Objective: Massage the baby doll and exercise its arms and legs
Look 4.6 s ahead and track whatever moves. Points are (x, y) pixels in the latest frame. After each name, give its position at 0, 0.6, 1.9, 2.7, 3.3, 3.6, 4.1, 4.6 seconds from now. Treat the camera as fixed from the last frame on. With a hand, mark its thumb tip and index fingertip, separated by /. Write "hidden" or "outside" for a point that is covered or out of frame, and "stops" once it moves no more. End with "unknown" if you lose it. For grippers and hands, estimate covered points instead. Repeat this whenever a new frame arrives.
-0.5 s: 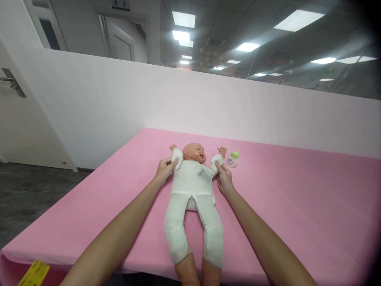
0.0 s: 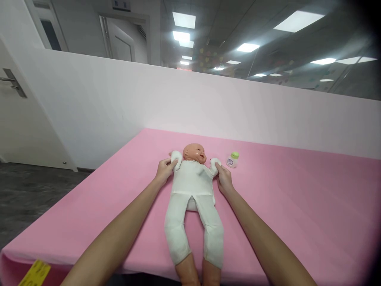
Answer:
left hand: (179, 160)/(179, 164) (180, 160)/(178, 164) (179, 160)/(178, 164) (176, 155)/(176, 158) (177, 156)/(175, 156) (176, 155)/(174, 159) (178, 159)/(174, 163) (178, 158)/(175, 164)

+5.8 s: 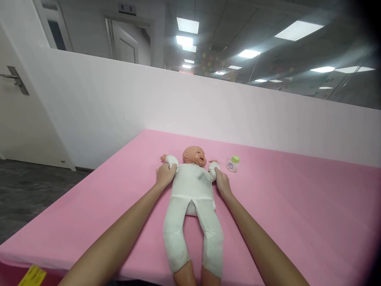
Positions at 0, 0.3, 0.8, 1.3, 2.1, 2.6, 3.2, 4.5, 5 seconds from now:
left hand: (174, 165)/(172, 172) (174, 164)/(173, 172) (176, 165)/(174, 173) (176, 164)/(175, 173) (176, 163)/(175, 173) (177, 163)/(172, 172) (182, 164)/(182, 158) (180, 165)/(181, 162) (180, 162)/(179, 159)
right hand: (214, 167)/(212, 175) (215, 167)/(212, 176) (215, 167)/(211, 175) (216, 167)/(211, 174) (215, 168)/(211, 174) (214, 168)/(213, 176) (213, 171)/(213, 168) stops

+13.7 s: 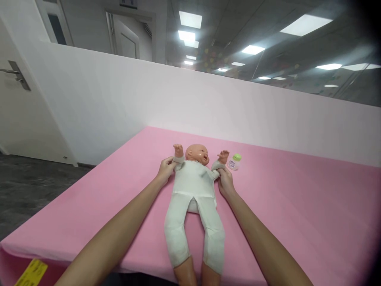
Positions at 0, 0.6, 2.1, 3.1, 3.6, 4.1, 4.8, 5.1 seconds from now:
baby doll in white outfit: (193, 191) (194, 190) (194, 191) (193, 191) (194, 191) (194, 187) (191, 176) (189, 175)
left hand: (181, 163)/(180, 163) (182, 160)/(181, 162) (182, 161)/(181, 161) (181, 160)/(179, 163) (180, 157)/(178, 164) (176, 155)/(171, 165) (177, 162)/(175, 156) (172, 175)/(179, 157)
right hand: (216, 168)/(218, 169) (217, 165)/(218, 164) (216, 167)/(218, 168) (217, 166)/(218, 168) (217, 165)/(218, 168) (219, 164)/(223, 171) (219, 165)/(221, 165) (223, 162)/(222, 161)

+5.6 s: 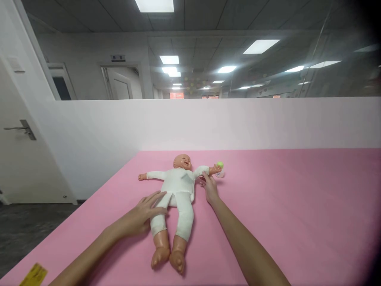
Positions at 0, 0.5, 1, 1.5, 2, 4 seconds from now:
left hand: (153, 218)/(169, 213) (164, 209)/(171, 198) (166, 181)/(164, 171) (164, 186)/(169, 179) (166, 189)/(170, 181) (168, 193)/(173, 185)
right hand: (203, 172)/(202, 172) (205, 172)/(205, 169) (205, 169)/(206, 167) (198, 175)/(200, 172) (192, 182)/(191, 176) (194, 181)/(194, 175)

